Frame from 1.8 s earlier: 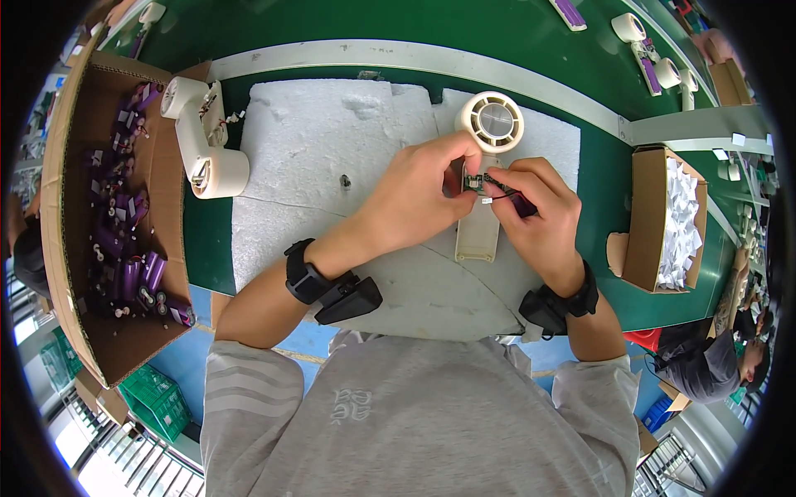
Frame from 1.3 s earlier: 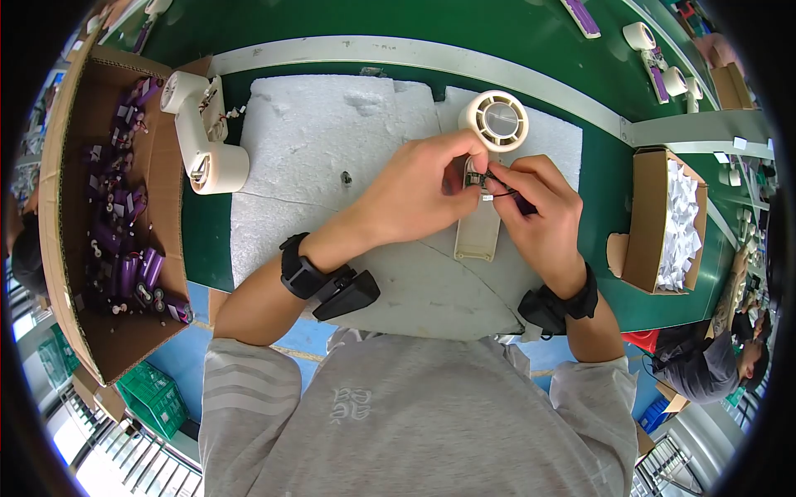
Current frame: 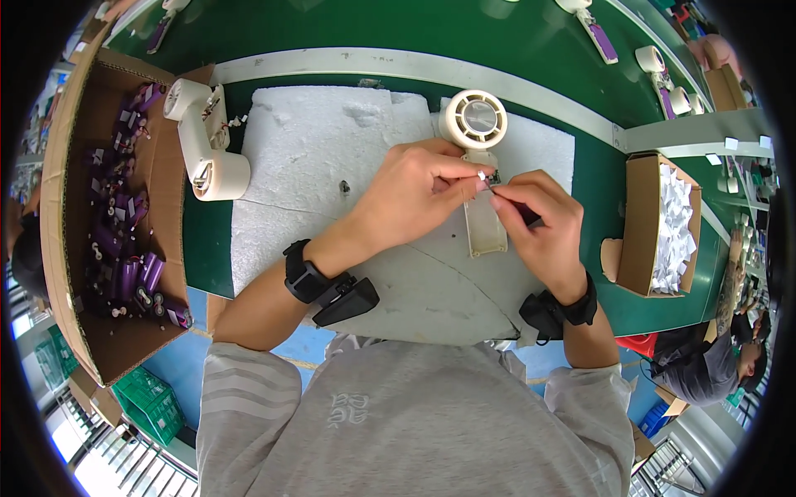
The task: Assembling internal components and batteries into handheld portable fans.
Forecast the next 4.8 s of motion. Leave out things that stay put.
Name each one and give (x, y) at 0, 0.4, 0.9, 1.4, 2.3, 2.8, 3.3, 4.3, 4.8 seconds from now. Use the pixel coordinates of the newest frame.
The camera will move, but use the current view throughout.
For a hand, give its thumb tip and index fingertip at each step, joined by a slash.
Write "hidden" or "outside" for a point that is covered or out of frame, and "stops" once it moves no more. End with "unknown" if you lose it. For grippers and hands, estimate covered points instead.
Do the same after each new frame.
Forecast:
white handheld fan body: (480, 169) (481, 170) (481, 170) (481, 171) (482, 171) (482, 171) (482, 175) (484, 185) (495, 178)
purple battery pack: (529, 215) (522, 210) (519, 214) (514, 220) (507, 222) (511, 221) (512, 221) (512, 211) (518, 225)
left hand: (473, 186)/(486, 169) (477, 186)/(488, 171) (470, 196)/(489, 171) (465, 195)/(488, 170) (460, 192)/(491, 169) (460, 192)/(491, 169) (463, 194)/(492, 173) (469, 206)/(494, 186) (477, 192)/(502, 179)
right hand: (496, 199)/(501, 192) (491, 198)/(495, 188) (486, 203)/(488, 196) (483, 207)/(485, 200) (481, 207)/(484, 200) (482, 206)/(486, 200) (481, 207)/(489, 196) (489, 200)/(492, 177) outside

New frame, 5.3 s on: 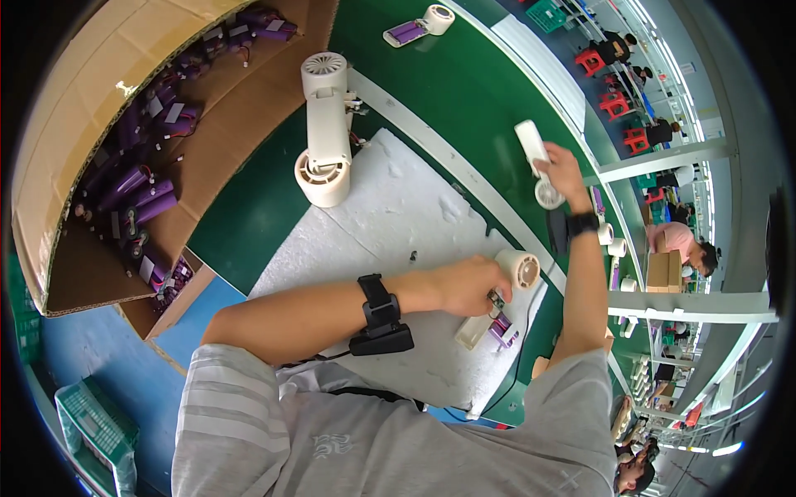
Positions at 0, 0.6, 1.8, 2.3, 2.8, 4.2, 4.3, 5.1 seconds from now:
white handheld fan body: (499, 296) (501, 294) (501, 290) (504, 289) (506, 289) (506, 289) (507, 290) (516, 275)
purple battery pack: (502, 331) (502, 331) (498, 315) (497, 315) (496, 315) (502, 316) (498, 316) (498, 335)
white handheld fan body: (539, 164) (557, 325) (554, 338) stops
left hand: (485, 304)/(504, 301) (476, 296)/(493, 290) (472, 291)/(494, 286) (473, 292)/(494, 288) (470, 291)/(491, 286) (468, 291)/(488, 285) (468, 290)/(488, 284) (470, 290)/(493, 277)
right hand: (538, 164)/(539, 149) (550, 326)/(564, 312) (499, 325)/(505, 322) (502, 326)/(506, 320) (500, 329)/(505, 327) (506, 329)/(523, 301) (501, 324)/(517, 296) (488, 372)/(486, 295)

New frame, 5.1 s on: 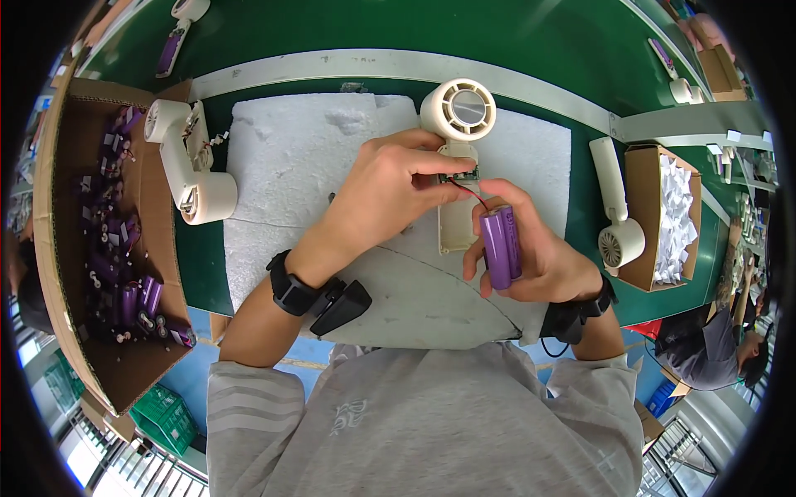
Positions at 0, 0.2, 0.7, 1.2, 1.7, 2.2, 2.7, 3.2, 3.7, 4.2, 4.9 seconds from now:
white handheld fan body: (458, 162) (459, 162) (463, 164) (464, 166) (469, 161) (476, 158) (472, 145) (483, 40) outside stops
purple battery pack: (501, 247) (489, 255) (461, 240) (464, 226) (468, 218) (475, 213) (472, 195) (486, 74) outside stops
white handheld fan body: (614, 209) (614, 209) (614, 209) (614, 209) (614, 209) (614, 209) (614, 209) (614, 209) (615, 187) (538, 177) (472, 174)
left hand: (449, 193)/(470, 162) (452, 193)/(469, 164) (451, 187)/(472, 162) (454, 184)/(473, 163) (452, 186)/(474, 162) (454, 216)/(470, 169) (453, 210)/(474, 163) (442, 130)/(439, 83) (435, 91)/(430, 78) (134, 230)/(113, 234) (136, 251)/(120, 254)
right hand: (508, 301)/(471, 191) (487, 298)/(468, 209) (461, 275)/(454, 213) (464, 263)/(463, 217) (464, 254)/(468, 207) (463, 249)/(466, 174) (464, 247)/(464, 187) (469, 132)/(473, 80) (608, 166)/(622, 136) (564, 200)/(561, 198) (506, 206)/(497, 214)

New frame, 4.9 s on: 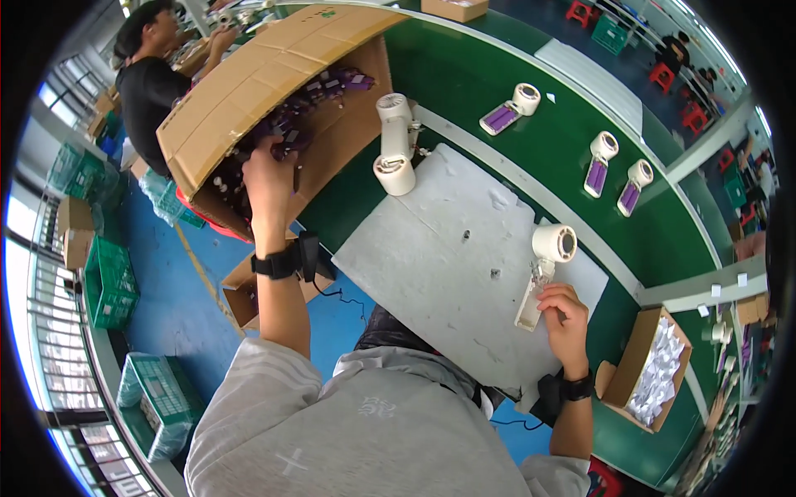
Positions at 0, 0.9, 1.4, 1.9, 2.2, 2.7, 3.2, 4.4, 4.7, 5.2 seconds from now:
purple battery pack: (281, 152) (571, 328) (567, 309) (556, 313) (549, 309) (555, 304) (557, 304) (552, 313) (558, 314) (568, 314)
left hand: (295, 155)/(278, 143) (564, 351)/(589, 335) (526, 293)/(539, 275) (521, 289)/(532, 278) (520, 290)/(529, 276) (527, 286)/(534, 275) (542, 280)/(545, 270) (534, 288)/(546, 286) (534, 289)/(542, 281) (526, 288)/(535, 282)
right hand: (550, 308)/(544, 308) (558, 305)/(571, 290) (549, 299)/(560, 297) (547, 306)/(557, 300) (544, 303)/(550, 289) (545, 298)/(555, 285) (542, 293)/(552, 287) (539, 307)/(546, 296) (536, 309)/(550, 300) (577, 289)/(566, 303)

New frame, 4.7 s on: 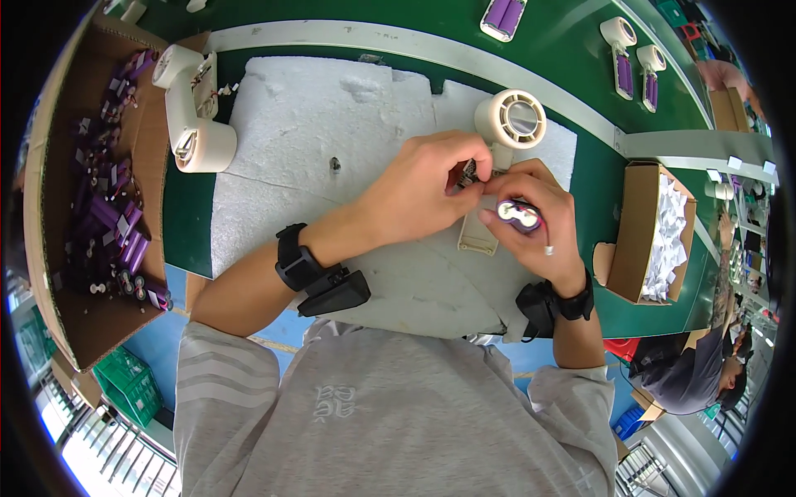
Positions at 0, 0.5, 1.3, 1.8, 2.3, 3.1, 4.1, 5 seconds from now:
left hand: (472, 190)/(479, 177) (459, 193)/(467, 183) (484, 175)/(473, 184) (463, 202)/(490, 170) (462, 195)/(480, 165) (464, 194)/(486, 157) (461, 186)/(500, 161) (464, 186)/(482, 169)
right hand: (485, 216)/(501, 199) (538, 177)/(526, 197) (491, 197)/(489, 187) (479, 202)/(479, 195) (480, 202)/(479, 195) (478, 203)/(478, 196) (487, 190)/(501, 166) (483, 187)/(496, 159)

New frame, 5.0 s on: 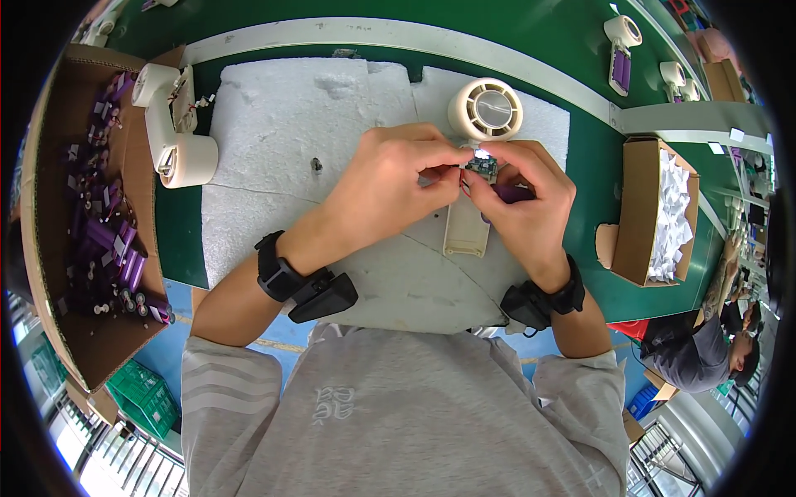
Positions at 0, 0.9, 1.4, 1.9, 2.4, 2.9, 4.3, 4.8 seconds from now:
purple battery pack: (512, 194) (513, 189) (526, 195) (523, 195) (520, 196) (521, 196) (502, 199) (494, 198)
left hand: (451, 175)/(469, 155) (446, 169)/(467, 151) (459, 192)/(479, 151) (457, 192)/(479, 156) (460, 185)/(473, 153) (462, 169)/(483, 164) (449, 181)/(477, 163) (437, 181)/(468, 162)
right hand: (473, 174)/(484, 144) (472, 168)/(484, 141) (485, 171)/(492, 155) (488, 182)/(488, 165) (483, 176)/(486, 157) (485, 180)/(496, 150) (521, 219)/(525, 216) (508, 220)/(514, 219)

